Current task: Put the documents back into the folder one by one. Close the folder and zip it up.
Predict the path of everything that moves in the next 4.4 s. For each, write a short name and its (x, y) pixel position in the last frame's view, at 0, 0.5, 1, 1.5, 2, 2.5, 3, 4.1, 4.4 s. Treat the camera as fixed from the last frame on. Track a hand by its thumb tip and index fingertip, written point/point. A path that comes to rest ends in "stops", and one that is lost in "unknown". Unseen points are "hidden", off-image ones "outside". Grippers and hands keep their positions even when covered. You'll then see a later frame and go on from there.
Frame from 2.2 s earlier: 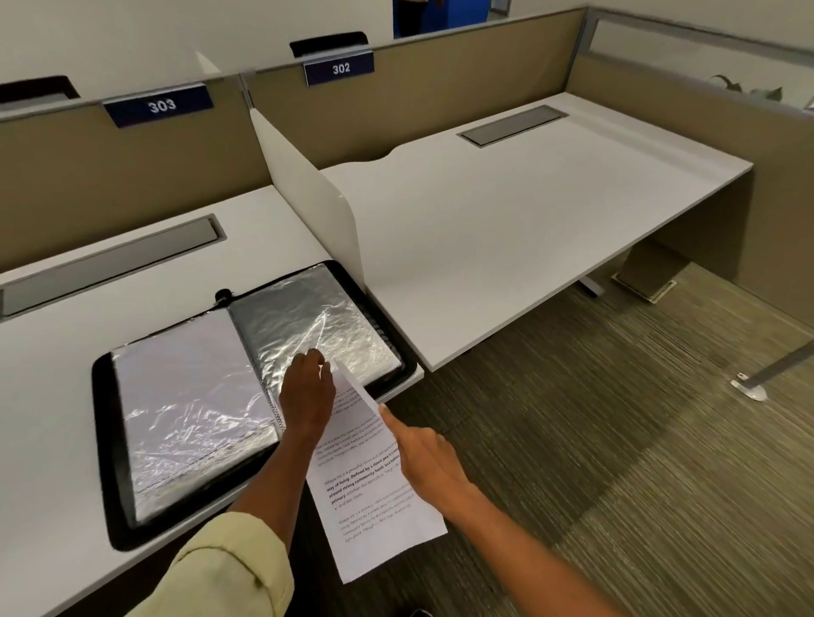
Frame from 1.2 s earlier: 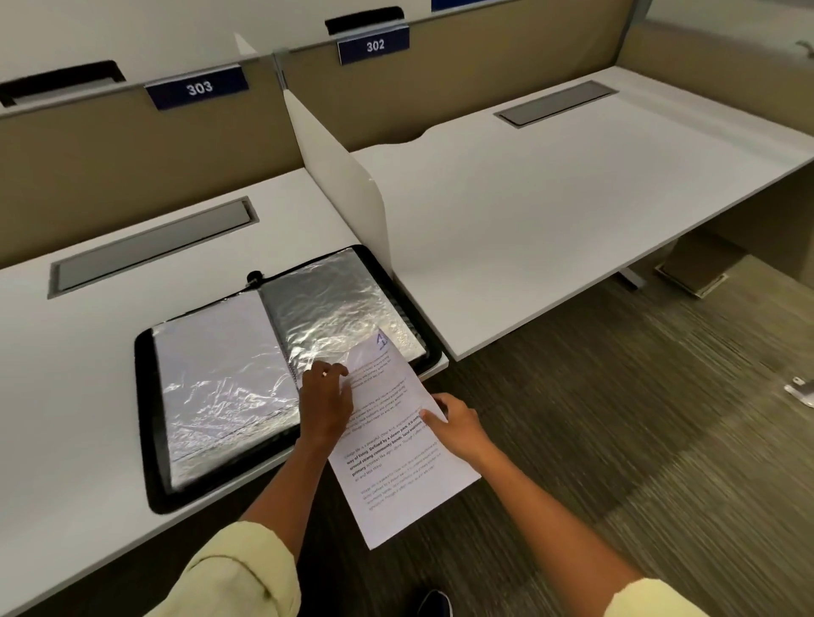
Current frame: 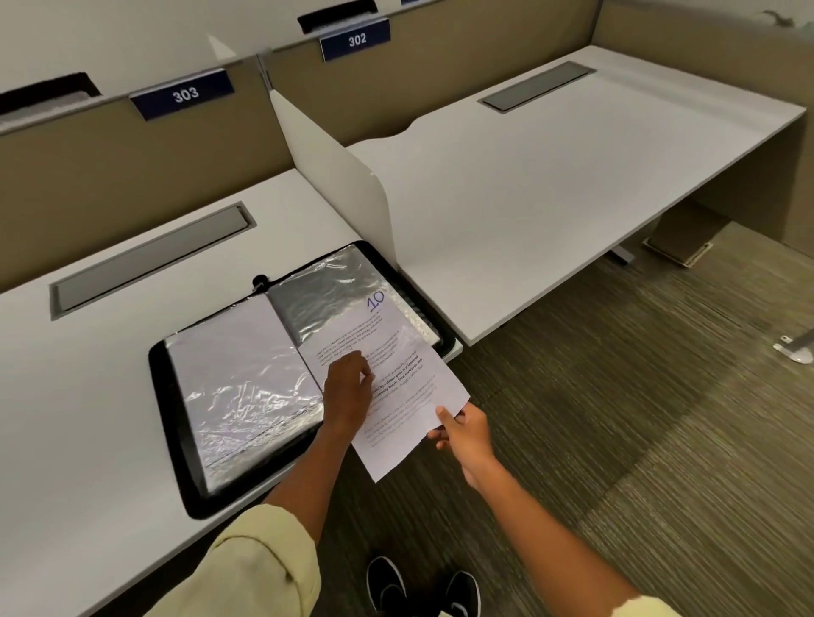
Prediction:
printed sheet numbered 10: (379, 379) (340, 349) (309, 329) (310, 299) (333, 286) stops
left hand: (369, 377)/(369, 377) (365, 377)/(367, 374) (363, 377)/(364, 373) (367, 372)/(365, 370) (350, 356)/(338, 351) (205, 428)/(192, 435) (203, 443)/(188, 459) (247, 362)/(240, 361) (336, 312)/(322, 313)
right hand: (442, 410)/(442, 400) (410, 401)/(407, 399) (387, 386)/(389, 383) (382, 372)/(372, 368) (383, 347)/(387, 356) (420, 319)/(427, 331) (412, 316)/(424, 304) stops

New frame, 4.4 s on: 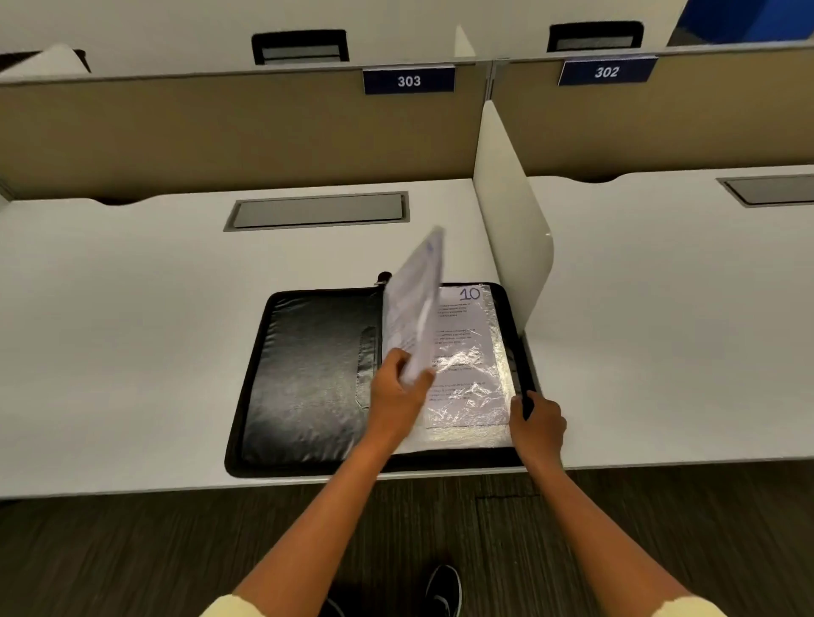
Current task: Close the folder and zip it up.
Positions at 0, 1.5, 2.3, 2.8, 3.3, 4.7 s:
black zip folder with plastic sleeves: (383, 378) (363, 379) (202, 359) (160, 335) (138, 326) (233, 328)
left hand: (435, 370)/(421, 362) (209, 401)/(214, 408) (12, 383)/(27, 390) outside outside (184, 321)/(185, 304)
right hand: (515, 398)/(529, 392) (503, 392)/(511, 386) (317, 350)/(324, 344) (273, 328)/(280, 324) (271, 329)/(258, 347) (257, 309)/(284, 311)

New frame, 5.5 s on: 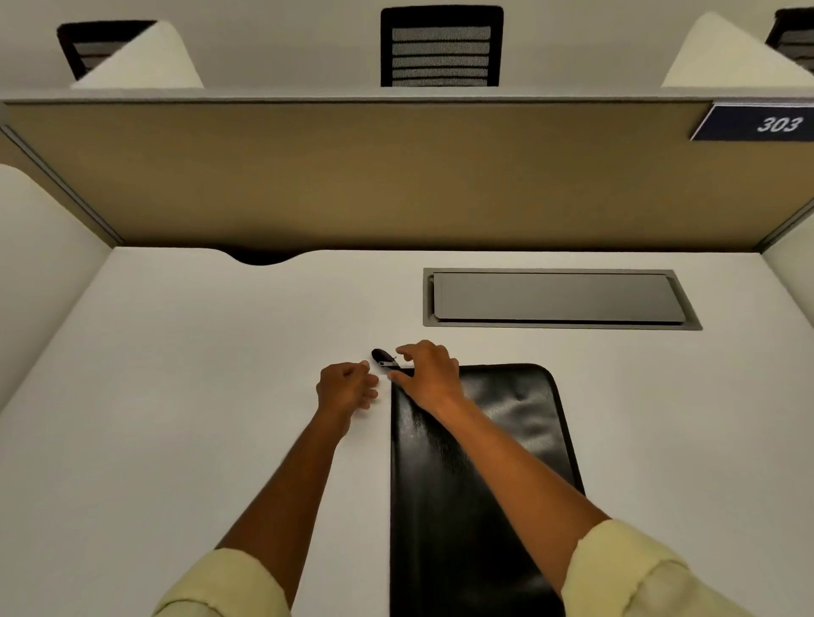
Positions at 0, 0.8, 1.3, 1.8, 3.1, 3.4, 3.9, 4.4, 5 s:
black zip folder with plastic sleeves: (481, 496) (481, 474) (480, 473) (478, 474) (484, 483) (482, 468) (578, 455) (572, 522) (556, 520)
left hand: (363, 364)/(370, 374) (375, 359)/(380, 365) (384, 359)/(383, 369) (376, 367)/(376, 371) (509, 362)/(498, 360) (478, 328)/(472, 332) (399, 354)/(404, 364) (381, 377)/(388, 370) (381, 385)/(393, 374)
right hand: (390, 371)/(399, 348) (393, 358)/(392, 359) (400, 357)/(399, 362) (455, 359)/(454, 335) (547, 388)/(545, 394) (529, 341)/(527, 346) (450, 307)/(452, 303) (393, 388)/(405, 365) (532, 411)/(542, 392)

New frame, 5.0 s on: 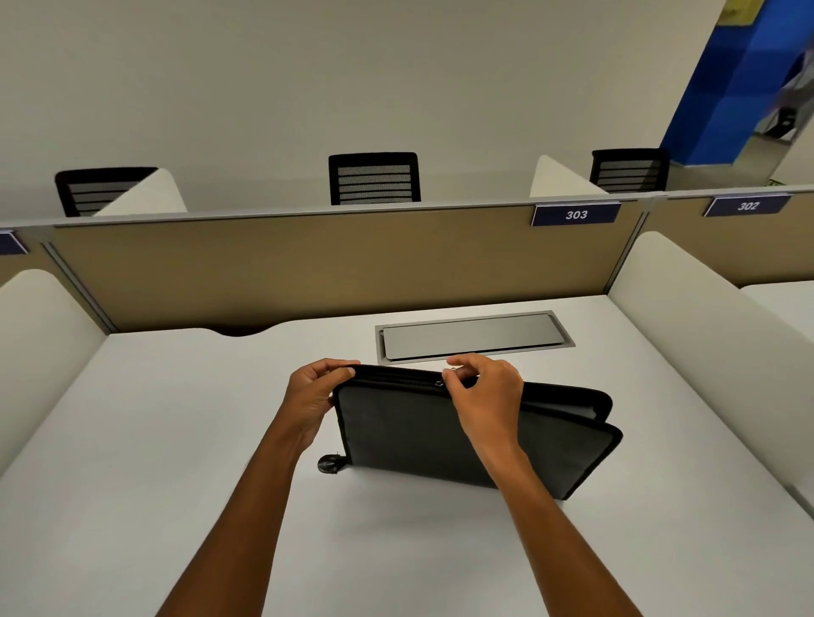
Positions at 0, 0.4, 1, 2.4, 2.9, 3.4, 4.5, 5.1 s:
black zip folder with plastic sleeves: (464, 430) (463, 425) (476, 427) (448, 393) (420, 400) (429, 395) (435, 397) (441, 399)
left hand: (350, 373)/(357, 366) (350, 367)/(360, 361) (444, 370)/(448, 371) (369, 324)/(377, 315) (323, 347)/(330, 337) (341, 338)/(344, 325) (343, 337)/(345, 325) (350, 335)/(354, 328)
right hand: (442, 367)/(446, 356) (577, 379)/(583, 371) (618, 411)/(614, 406) (393, 299)/(400, 292) (340, 323)/(346, 316) (361, 318)/(368, 302) (440, 304)/(449, 294) (446, 307)/(456, 294)

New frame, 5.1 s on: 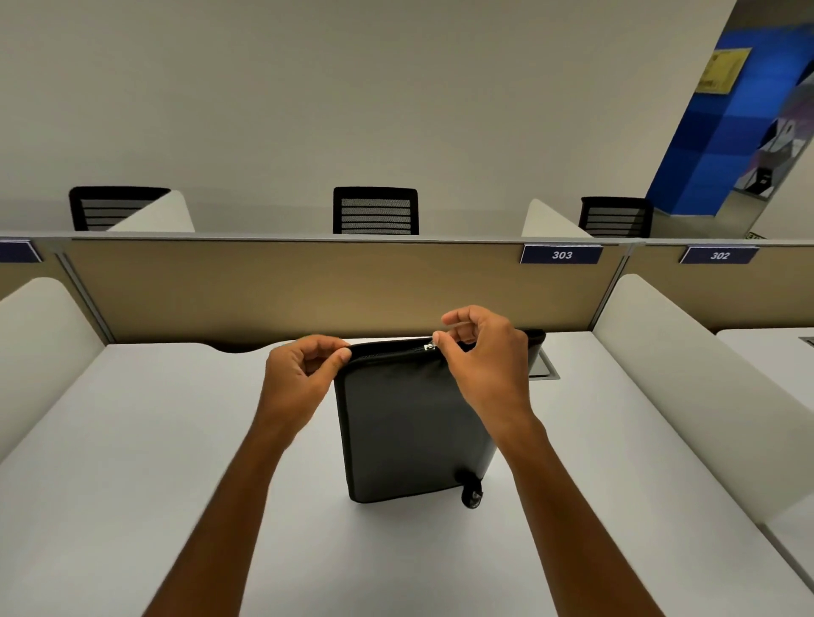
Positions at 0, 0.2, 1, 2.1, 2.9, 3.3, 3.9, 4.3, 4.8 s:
black zip folder with plastic sleeves: (426, 415) (424, 415) (424, 413) (431, 411) (404, 361) (410, 413) (385, 481) (373, 497) (375, 499)
left hand: (346, 353)/(350, 346) (376, 345)/(381, 341) (389, 337)/(391, 336) (374, 318)/(382, 327) (366, 452)/(354, 471) (393, 493)/(395, 475) (326, 543)/(316, 517) (311, 557)/(298, 530) outside/(301, 543)
right hand: (435, 331)/(443, 319) (430, 330)/(432, 330) (479, 325)/(476, 314) (392, 375)/(391, 328) (463, 292)/(475, 296) (493, 411)/(497, 415) (440, 566)/(457, 567) (432, 588)/(442, 589) (419, 610)/(449, 545)

